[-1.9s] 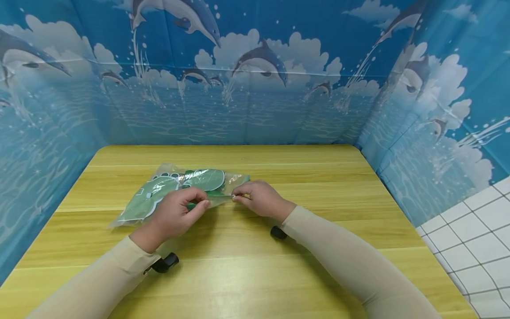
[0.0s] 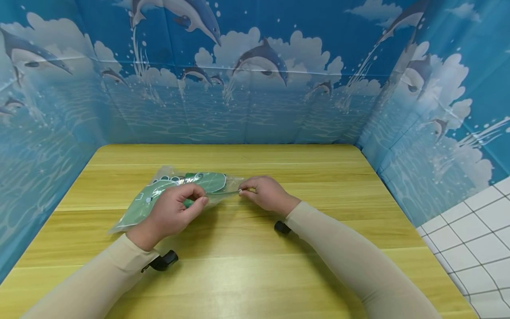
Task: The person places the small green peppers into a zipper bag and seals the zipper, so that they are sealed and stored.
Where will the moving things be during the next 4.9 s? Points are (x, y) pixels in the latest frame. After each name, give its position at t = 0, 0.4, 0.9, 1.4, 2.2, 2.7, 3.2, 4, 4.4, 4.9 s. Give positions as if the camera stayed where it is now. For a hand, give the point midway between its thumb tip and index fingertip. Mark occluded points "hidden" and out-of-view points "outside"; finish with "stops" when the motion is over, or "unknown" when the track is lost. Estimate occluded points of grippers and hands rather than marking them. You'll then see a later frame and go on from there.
right hand: (246, 193) (248, 192) (250, 191) (251, 190) (253, 189) (254, 189) (255, 188) stops

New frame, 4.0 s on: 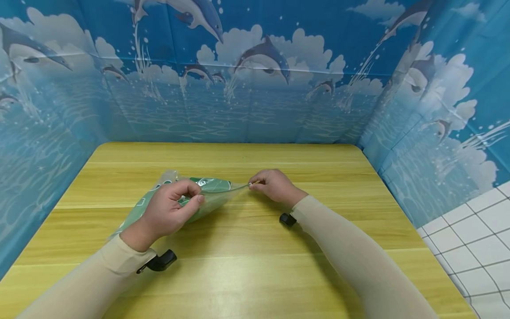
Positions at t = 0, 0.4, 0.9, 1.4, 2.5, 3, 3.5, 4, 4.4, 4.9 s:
left hand: (207, 199) (206, 198) (204, 196) (204, 197) (205, 198) (207, 198) (210, 200) (217, 203) (225, 206) (230, 206)
right hand: (257, 187) (257, 186) (258, 185) (260, 185) (260, 185) (260, 182) (260, 181) (264, 176) (268, 172) (272, 169)

